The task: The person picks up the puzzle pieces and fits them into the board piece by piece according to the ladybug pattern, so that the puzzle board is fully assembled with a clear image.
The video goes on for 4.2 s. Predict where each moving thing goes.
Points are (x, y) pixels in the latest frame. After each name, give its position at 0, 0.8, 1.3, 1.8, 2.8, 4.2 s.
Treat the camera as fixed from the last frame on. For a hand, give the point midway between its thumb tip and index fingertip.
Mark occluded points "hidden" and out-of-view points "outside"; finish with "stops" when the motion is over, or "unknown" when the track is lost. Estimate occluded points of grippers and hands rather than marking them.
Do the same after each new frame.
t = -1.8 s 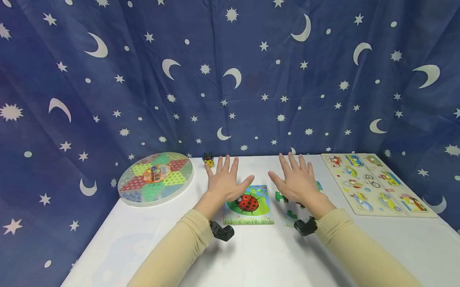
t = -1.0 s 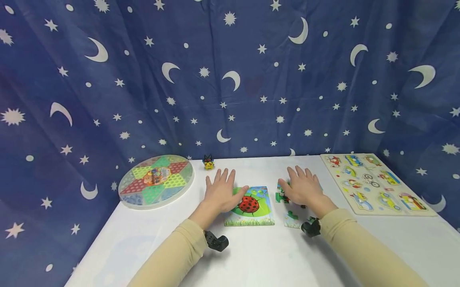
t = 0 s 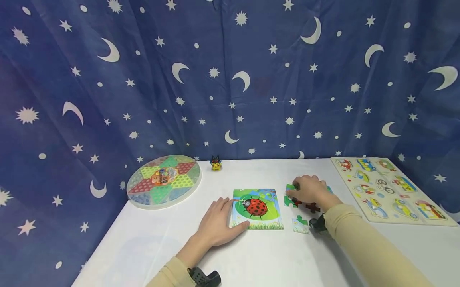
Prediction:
green corner puzzle piece: (290, 188) (290, 188) (290, 189) (287, 186) (264, 187) (246, 191)
right hand: (290, 189) (291, 190) (291, 192) (288, 189) (265, 186) (247, 190)

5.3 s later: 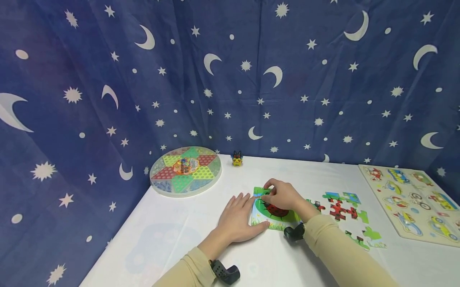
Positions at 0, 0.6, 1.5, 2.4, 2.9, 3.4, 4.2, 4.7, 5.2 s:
right hand: (263, 194) (262, 194) (266, 187) (300, 188) (316, 185) (328, 185) (335, 198) stops

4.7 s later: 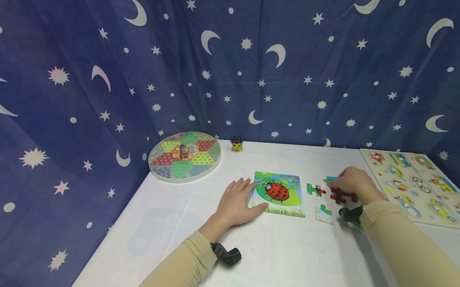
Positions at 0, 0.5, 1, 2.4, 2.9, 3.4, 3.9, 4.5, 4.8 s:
blue-edged puzzle piece: (331, 179) (331, 180) (331, 178) (311, 169) (300, 174) (295, 176) (289, 178) (284, 177) (282, 178)
right hand: (336, 185) (335, 184) (335, 181) (313, 170) (303, 172) (298, 173) (293, 176) (288, 177) (286, 178)

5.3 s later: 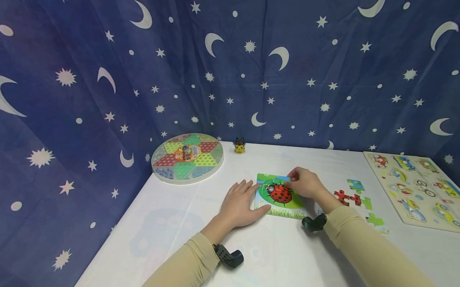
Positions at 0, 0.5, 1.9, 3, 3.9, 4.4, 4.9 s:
blue and green corner puzzle piece: (356, 185) (356, 185) (356, 185) hidden (353, 183) (352, 181) (345, 181)
right hand: (286, 181) (284, 182) (298, 181) (341, 184) (358, 188) (355, 186) (346, 182)

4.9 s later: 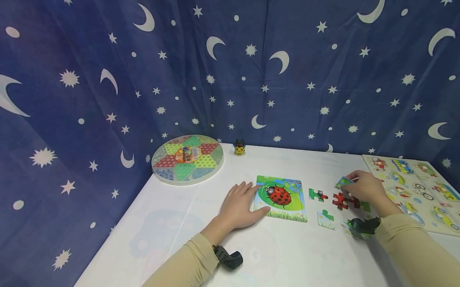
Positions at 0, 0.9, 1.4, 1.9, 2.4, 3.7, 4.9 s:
blue and green corner puzzle piece: (344, 183) (321, 177) (314, 179) (305, 183) (298, 184) (296, 184) (294, 183)
right hand: (345, 184) (319, 178) (311, 179) (303, 183) (296, 185) (301, 186) (319, 195)

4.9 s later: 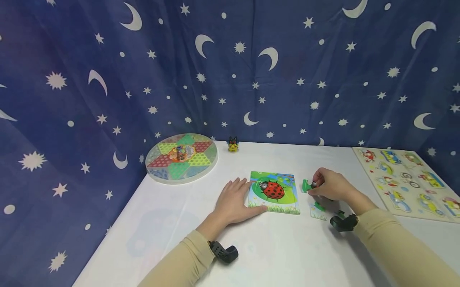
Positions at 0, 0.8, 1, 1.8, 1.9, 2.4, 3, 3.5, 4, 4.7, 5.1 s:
green puzzle piece with ladybug head: (308, 186) (303, 173) (299, 176) (281, 182) (279, 183) (272, 184) (265, 186) (261, 187) stops
right hand: (311, 188) (302, 176) (298, 177) (282, 182) (280, 182) (275, 183) (268, 185) (264, 186) (262, 187) (262, 186) (272, 184)

